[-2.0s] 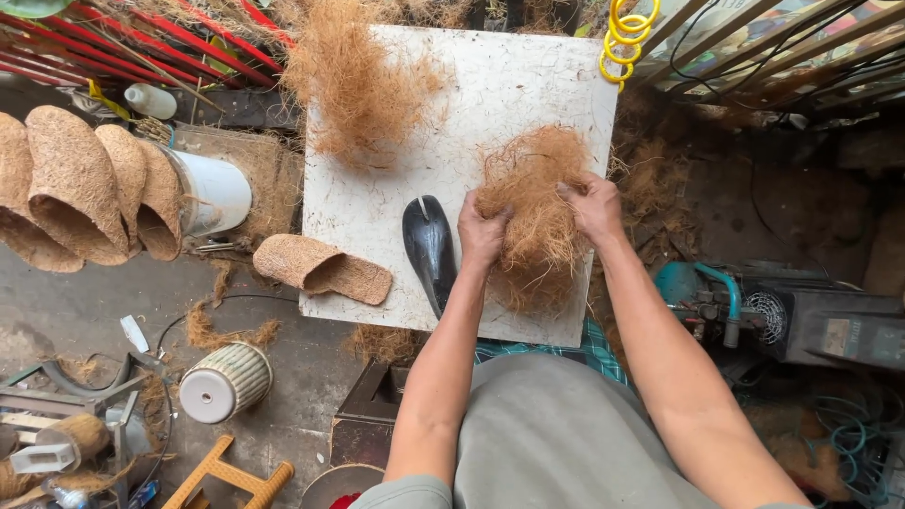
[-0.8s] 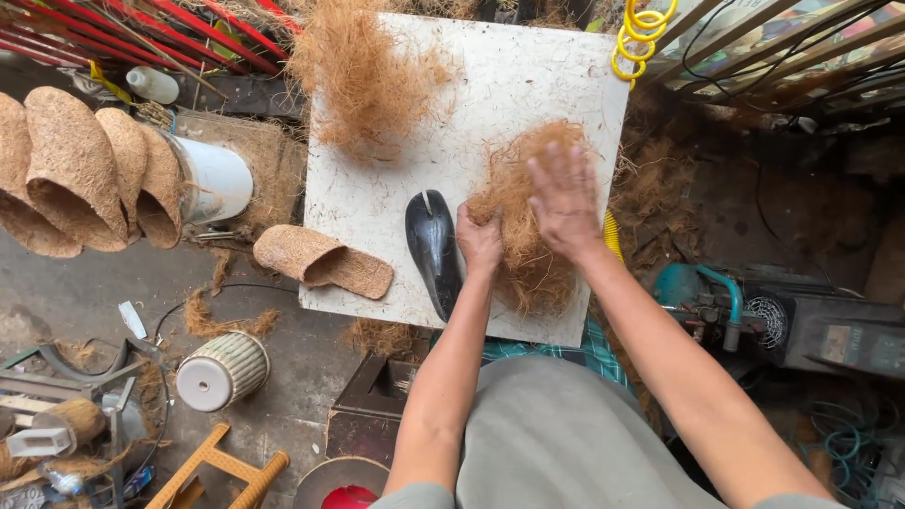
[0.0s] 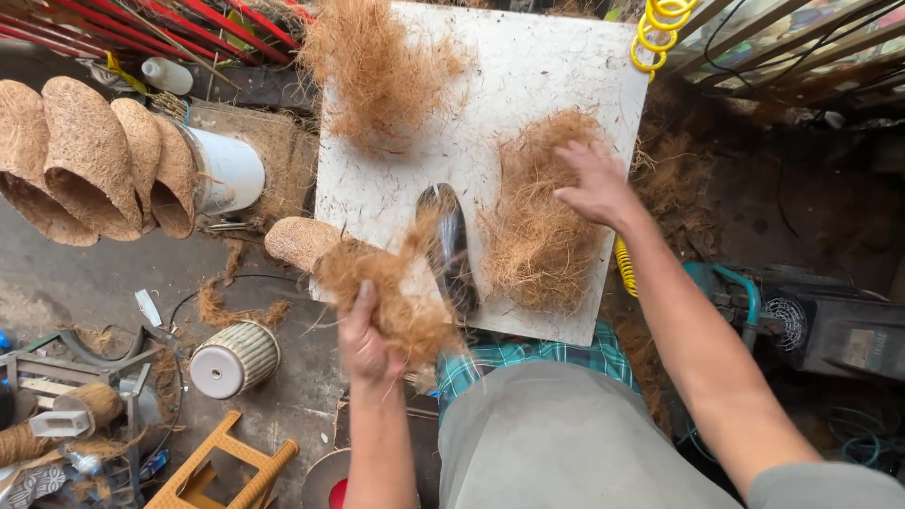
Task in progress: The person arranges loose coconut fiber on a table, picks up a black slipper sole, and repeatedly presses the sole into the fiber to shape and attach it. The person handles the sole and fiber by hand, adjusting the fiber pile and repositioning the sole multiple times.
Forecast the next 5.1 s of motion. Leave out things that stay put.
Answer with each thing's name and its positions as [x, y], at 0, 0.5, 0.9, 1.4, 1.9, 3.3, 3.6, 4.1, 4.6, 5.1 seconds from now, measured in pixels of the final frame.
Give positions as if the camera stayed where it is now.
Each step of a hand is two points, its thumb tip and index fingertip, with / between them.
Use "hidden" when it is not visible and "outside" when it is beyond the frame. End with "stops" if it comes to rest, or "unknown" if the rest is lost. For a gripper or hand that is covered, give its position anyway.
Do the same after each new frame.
flattened wad of coconut fiber: [540, 212] [558, 211] [558, 214] [555, 210] [563, 212] [562, 209] [562, 209] [545, 204] [542, 209] [554, 211]
left hand: [371, 278]/[359, 250] [537, 228]/[519, 221] [549, 223]/[538, 221] [521, 200]/[519, 204] [506, 151]/[501, 163] [517, 225]/[525, 202] [553, 252]/[549, 235] [536, 290]/[534, 282] [519, 356]/[520, 354] [496, 274]/[493, 263]
right hand: [561, 191]/[560, 147] [580, 225]/[579, 223] [549, 230]/[557, 214] [577, 227]/[587, 210] [624, 238]/[630, 225] [676, 246]/[672, 237] [686, 238]/[685, 230] [582, 233]/[591, 224] [556, 198]/[558, 184] [610, 211]/[622, 190]

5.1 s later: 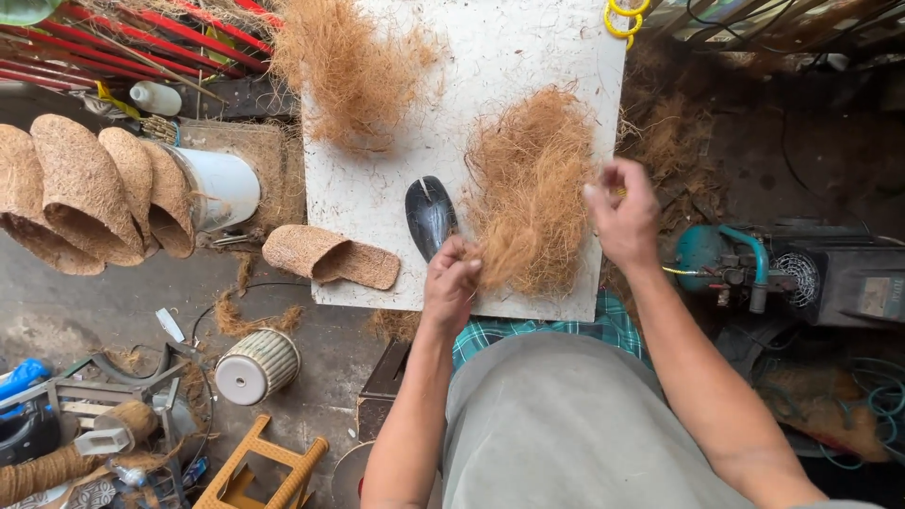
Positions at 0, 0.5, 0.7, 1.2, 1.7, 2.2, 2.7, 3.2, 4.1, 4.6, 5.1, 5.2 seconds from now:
black slipper sole form: [433, 226] [433, 226] [433, 226] [433, 226] [433, 226] [433, 226] [433, 226] [433, 226] [433, 226] [424, 239] [401, 246] [425, 219]
flattened wad of coconut fiber: [530, 195] [534, 188] [533, 193] [529, 190] [534, 195] [534, 188] [526, 189] [521, 170] [520, 159] stops
left hand: [479, 264]/[476, 254] [539, 256]/[532, 251] [509, 261]/[508, 260] [502, 268]/[493, 257] [505, 272]/[476, 247] [554, 231]/[541, 186] [536, 217]/[517, 177] [483, 172]/[439, 134] [433, 171]/[407, 145] [436, 263]/[422, 265] [423, 290]/[399, 273] [450, 262]/[421, 244]
right hand: [586, 189]/[596, 166] [560, 249]/[559, 242] [579, 249]/[582, 231] [576, 254]/[578, 250] [564, 253]/[575, 247] [584, 226]/[603, 211] [559, 183]/[579, 165] [560, 155]/[561, 143] [603, 135]/[624, 99] [436, 309]/[456, 258] [430, 331]/[446, 266] [445, 308]/[468, 244]

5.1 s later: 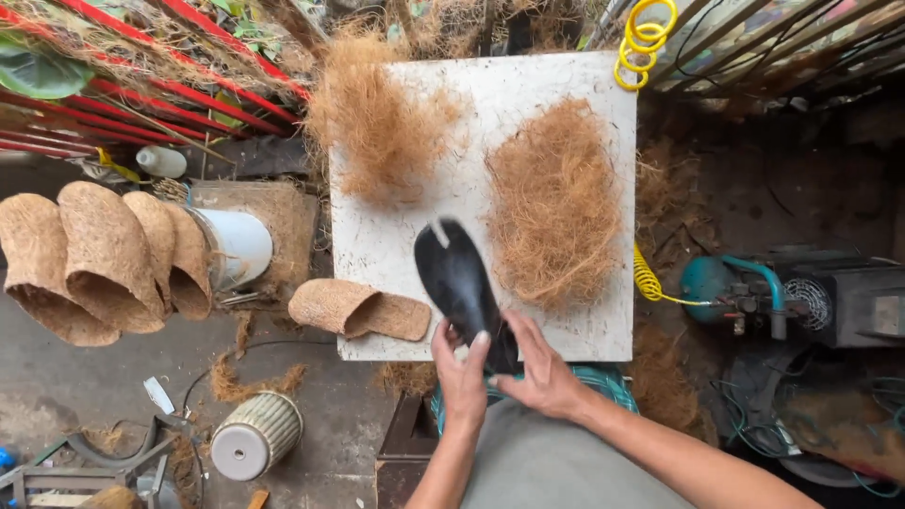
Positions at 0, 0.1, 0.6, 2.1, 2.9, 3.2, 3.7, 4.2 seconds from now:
black slipper sole form: [461, 290] [488, 261] [557, 191] stops
left hand: [483, 334]/[449, 318] [513, 304]/[472, 287] [572, 234]/[531, 223] [583, 236]/[535, 208] stops
right hand: [492, 377]/[502, 308] [509, 351]/[527, 284] [554, 265]/[577, 221] [593, 165]/[599, 159] [579, 96]/[563, 85] [565, 89]/[553, 88] [667, 67]/[662, 52] [602, 177]/[607, 171]

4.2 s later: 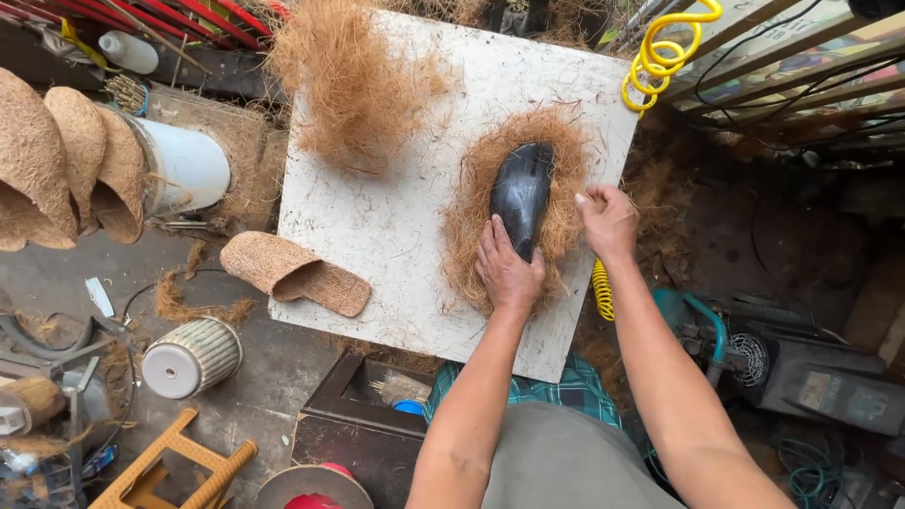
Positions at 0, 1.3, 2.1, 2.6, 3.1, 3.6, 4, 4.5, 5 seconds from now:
black slipper sole form: [519, 202] [494, 230] [375, 257] [354, 247] [354, 225] [362, 234] stops
left hand: [539, 258]/[495, 220] [501, 261]/[483, 242] [388, 275]/[378, 274] [373, 273]/[340, 266] [386, 256]/[343, 247] [354, 191]/[299, 162] [368, 137]/[376, 128] [389, 163]/[378, 110] [487, 205]/[483, 192]
right hand: [575, 200]/[583, 195] [659, 253]/[652, 238] [598, 260]/[600, 246] [538, 297]/[521, 287] [510, 285]/[502, 270] [360, 149]/[386, 91] [384, 161]/[384, 164] [536, 217]/[541, 203] [541, 208]/[546, 203]

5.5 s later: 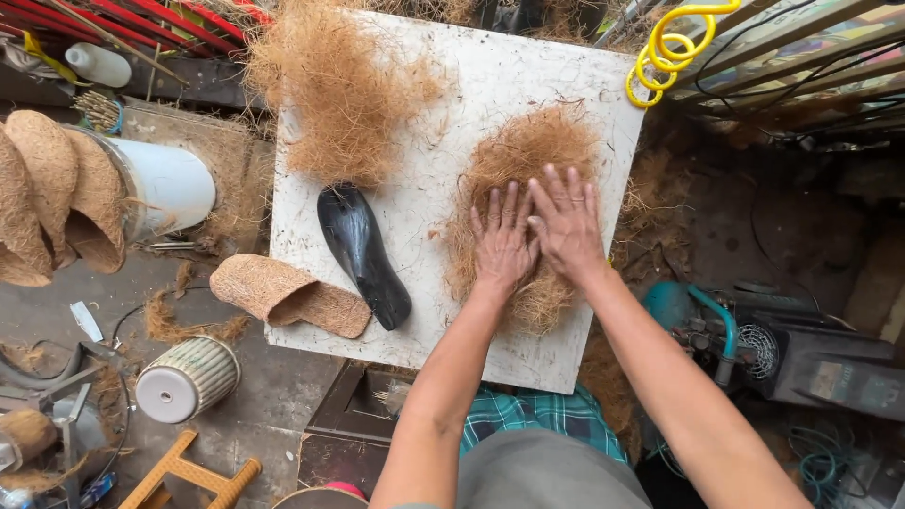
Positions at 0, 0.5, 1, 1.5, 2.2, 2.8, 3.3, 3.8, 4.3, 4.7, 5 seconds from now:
black slipper sole form: [361, 253] [361, 253] [361, 253] [361, 253] [361, 253] [355, 247] [364, 268] [487, 265] [534, 209] [537, 213] [528, 226]
left hand: [542, 229]/[529, 189] [544, 298]/[539, 255] [548, 280]/[553, 247] [545, 248]/[541, 212] [433, 196]/[400, 174] [381, 249]/[327, 225] [386, 285]/[346, 268] [520, 320]/[456, 267] [561, 249]/[510, 208] [561, 264]/[512, 213] [478, 278]/[461, 251]
right hand: [532, 216]/[531, 182] [535, 212]/[544, 170] [561, 288]/[573, 276] [575, 241]/[583, 231] [594, 213]/[612, 191] [450, 303]/[444, 281] [381, 320]/[387, 292] [516, 356]/[516, 305] [564, 259]/[555, 238] [570, 255]/[555, 239] [534, 273]/[556, 238]

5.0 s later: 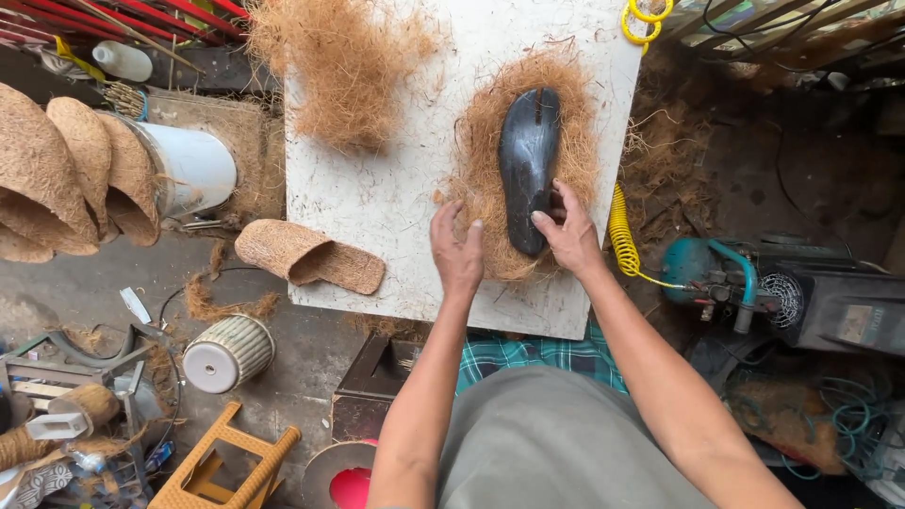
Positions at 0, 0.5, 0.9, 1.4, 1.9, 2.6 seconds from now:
left hand: [479, 219]/[463, 196] [482, 244]/[468, 227] [498, 223]/[485, 209] [505, 234]/[488, 218] [510, 151]/[467, 127] [542, 154]/[519, 112]
right hand: [536, 215]/[557, 180] [539, 211]/[557, 182] [591, 204]/[613, 185] [546, 202]/[567, 171] [526, 215]/[555, 168] [562, 87]/[590, 45]

